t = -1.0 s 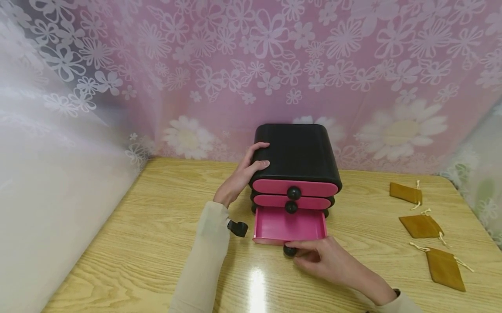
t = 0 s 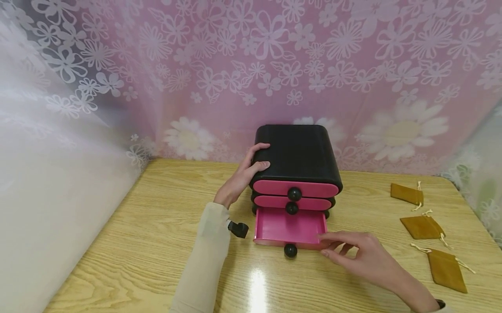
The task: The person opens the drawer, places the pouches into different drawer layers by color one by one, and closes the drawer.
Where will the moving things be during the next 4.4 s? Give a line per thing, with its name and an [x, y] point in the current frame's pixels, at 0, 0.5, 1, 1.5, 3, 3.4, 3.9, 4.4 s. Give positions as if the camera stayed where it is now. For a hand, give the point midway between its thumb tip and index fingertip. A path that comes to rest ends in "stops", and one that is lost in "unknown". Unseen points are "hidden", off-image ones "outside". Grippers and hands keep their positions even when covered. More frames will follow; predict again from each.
brown drawstring pouch: [446, 270] [446, 270] [446, 270] [446, 270] [435, 273] [429, 276] [423, 263] [406, 253]
right hand: [326, 247] [350, 235] [381, 230] [406, 233] [428, 261] [426, 262] [421, 251] [407, 242]

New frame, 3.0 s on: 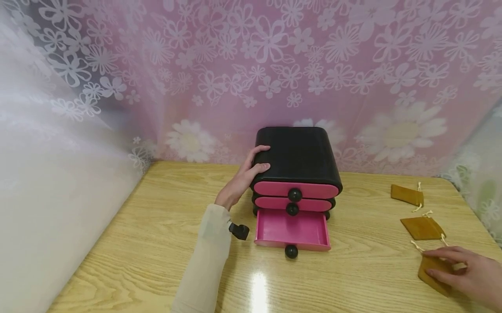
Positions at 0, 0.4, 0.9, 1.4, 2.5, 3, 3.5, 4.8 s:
brown drawstring pouch: [435, 272] [429, 275] [423, 262] [406, 252] [362, 241] [337, 235] [329, 232] [309, 229]
right hand: [429, 262] [427, 263] [421, 251] [407, 242] [359, 234] [337, 230] [329, 227] [308, 227]

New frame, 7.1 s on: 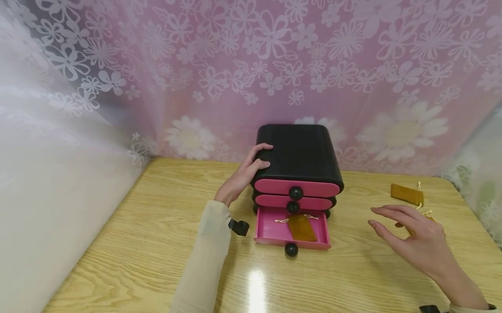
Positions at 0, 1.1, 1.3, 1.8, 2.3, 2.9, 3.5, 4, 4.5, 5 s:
brown drawstring pouch: [423, 227] [423, 227] [423, 227] [423, 227] [422, 227] [420, 227] [415, 226] [411, 224] [402, 223] [386, 225]
right hand: [378, 220] [429, 218] [430, 220] [430, 223] [427, 224] [426, 226] [424, 227] [421, 223] [413, 223] [397, 226]

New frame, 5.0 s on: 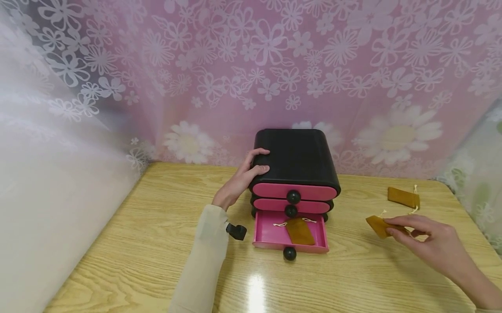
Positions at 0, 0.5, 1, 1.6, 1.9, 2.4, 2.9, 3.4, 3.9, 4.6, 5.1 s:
brown drawstring pouch: [380, 226] [361, 226] [346, 227] [331, 227] [326, 227] [315, 229] [305, 230] [298, 230] [293, 231] stops
right hand: [393, 228] [375, 229] [359, 231] [344, 229] [338, 230] [328, 232] [318, 233] [310, 231] [304, 231] stops

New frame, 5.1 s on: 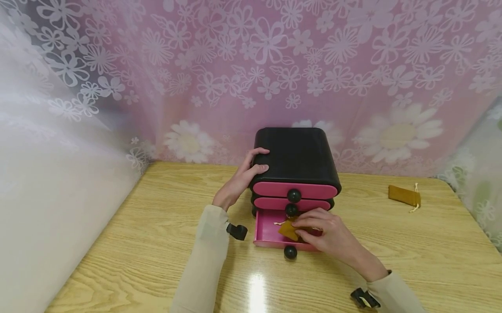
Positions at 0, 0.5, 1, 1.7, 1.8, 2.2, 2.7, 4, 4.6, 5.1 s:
right hand: [300, 231] [311, 230] [338, 223] [377, 207] [382, 204] [397, 197] [409, 189] [408, 196] [406, 201] [408, 204]

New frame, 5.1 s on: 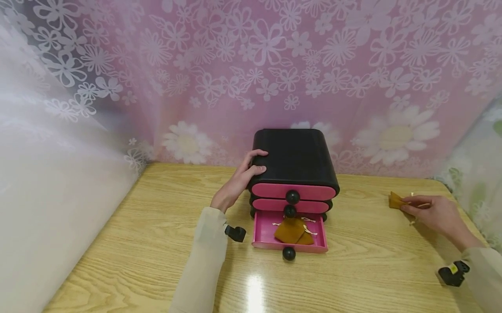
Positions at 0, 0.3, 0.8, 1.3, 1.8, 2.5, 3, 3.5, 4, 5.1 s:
brown drawstring pouch: [397, 201] [398, 200] [394, 199] [380, 204] [368, 208] [356, 216] [345, 219] [331, 224] [315, 226] [292, 228]
right hand: [405, 205] [406, 204] [404, 203] [391, 209] [382, 214] [370, 223] [359, 226] [346, 230] [329, 231] [305, 232]

